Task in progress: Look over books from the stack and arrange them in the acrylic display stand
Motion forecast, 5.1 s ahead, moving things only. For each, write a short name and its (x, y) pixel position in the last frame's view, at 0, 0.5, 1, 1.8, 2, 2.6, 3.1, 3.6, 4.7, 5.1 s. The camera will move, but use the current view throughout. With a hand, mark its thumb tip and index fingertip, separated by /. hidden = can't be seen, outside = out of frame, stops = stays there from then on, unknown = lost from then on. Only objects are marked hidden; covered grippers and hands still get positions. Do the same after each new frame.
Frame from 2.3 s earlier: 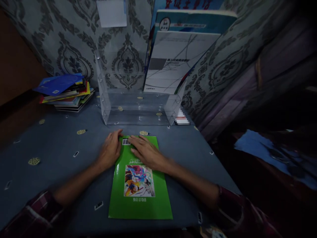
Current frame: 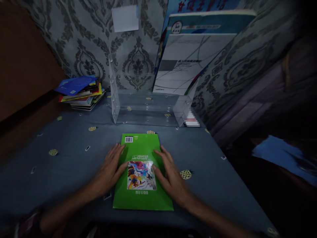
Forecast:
green Journey to the West picture book: (142, 169) (138, 156) (131, 151) stops
left hand: (126, 162)/(126, 146) (122, 144)/(123, 131) (128, 138)/(132, 134) (138, 171)/(155, 175) (135, 177)/(155, 181) (118, 135)/(125, 130) (119, 135)/(125, 131) (119, 136)/(125, 131) (116, 135)/(121, 129) (117, 133)/(117, 125)
right hand: (154, 166)/(153, 152) (153, 152)/(153, 141) (152, 134)/(149, 125) (148, 131)/(145, 127) (149, 132)/(145, 127) (120, 155)/(112, 153) (127, 187)/(115, 189) (141, 172)/(135, 175) (142, 135)/(140, 129) (143, 135)/(141, 128)

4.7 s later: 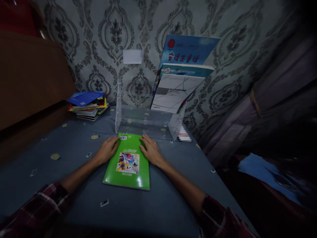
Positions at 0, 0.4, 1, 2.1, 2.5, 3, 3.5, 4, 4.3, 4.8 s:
green Journey to the West picture book: (129, 159) (130, 158) (131, 159) (131, 158) (131, 158) (131, 160) (132, 159) (137, 144) (140, 136) (138, 162)
left hand: (117, 143)/(121, 138) (118, 141)/(118, 135) (128, 152)/(124, 142) (126, 150)/(124, 141) (126, 151)/(124, 141) (126, 150)/(124, 141) (127, 148)/(124, 140) (130, 136)/(127, 125) (123, 140)/(126, 132) (121, 165)/(135, 160)
right hand: (140, 146)/(139, 140) (141, 145)/(139, 139) (141, 147)/(140, 140) (143, 147)/(147, 138) (143, 147)/(145, 139) (144, 151)/(143, 147) (145, 150)/(144, 142) (151, 139)/(151, 130) (158, 143)/(155, 134) (155, 172)/(146, 166)

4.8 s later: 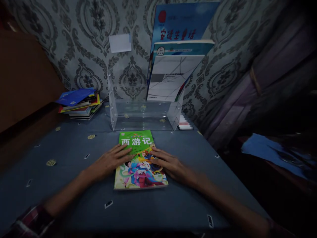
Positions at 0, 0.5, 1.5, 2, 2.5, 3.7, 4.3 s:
left hand: (122, 163)/(136, 156) (123, 144)/(125, 137) (150, 173)/(158, 167) (152, 190)/(164, 188) (148, 176)/(147, 178) (124, 141)/(124, 137) (127, 138)/(130, 139)
right hand: (158, 166)/(148, 161) (126, 147)/(121, 138) (148, 139)/(142, 133) (148, 149)/(143, 141) (148, 161)/(143, 149) (149, 148)/(146, 139) (152, 144)/(152, 134)

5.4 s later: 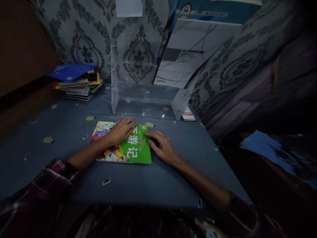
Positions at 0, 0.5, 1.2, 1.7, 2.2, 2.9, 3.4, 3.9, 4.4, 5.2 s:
left hand: (133, 128)/(139, 125) (134, 130)/(139, 127) (109, 125)/(114, 125) (104, 119)/(108, 117) (106, 122)/(111, 121) (108, 145)/(104, 149) (111, 138)/(112, 136) (115, 129)/(115, 130) (116, 123)/(117, 125) (114, 125)/(114, 127)
right hand: (149, 140)/(143, 135) (150, 161)/(141, 158) (129, 154)/(124, 154) (94, 139)/(93, 133) (95, 173)/(85, 169) (147, 155)/(143, 164) (155, 154)/(150, 161) (153, 151)/(148, 158) (152, 147)/(149, 153) (152, 153)/(149, 158)

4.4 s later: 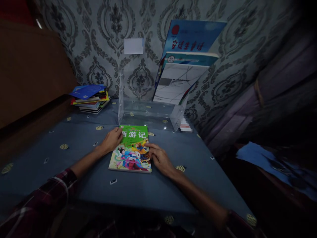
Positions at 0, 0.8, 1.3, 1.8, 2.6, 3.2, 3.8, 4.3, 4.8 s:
right hand: (153, 155)/(150, 161) (153, 160)/(150, 165) (143, 177)/(147, 161) (142, 172)/(144, 152) (143, 172)/(147, 146) (144, 173)/(143, 155) (143, 137)/(143, 129) (143, 140)/(143, 128) (145, 173)/(143, 145)

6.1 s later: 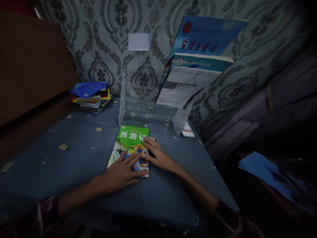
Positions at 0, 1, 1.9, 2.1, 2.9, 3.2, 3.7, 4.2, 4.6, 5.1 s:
left hand: (138, 180)/(148, 170) (123, 141)/(123, 132) (125, 138)/(123, 137) (123, 137)/(123, 134) (139, 139)/(146, 133) (138, 137)/(145, 135) (145, 147)/(146, 140) (148, 182)/(156, 171) (146, 180)/(153, 171) (149, 182)/(153, 171)
right hand: (143, 154)/(141, 142) (140, 154)/(142, 142) (139, 153)/(142, 141) (141, 153)/(141, 142) (142, 154)/(142, 144) (146, 143)/(142, 135) (146, 137)/(142, 132) (148, 140)/(143, 134) (153, 163)/(146, 152) (153, 180)/(149, 167)

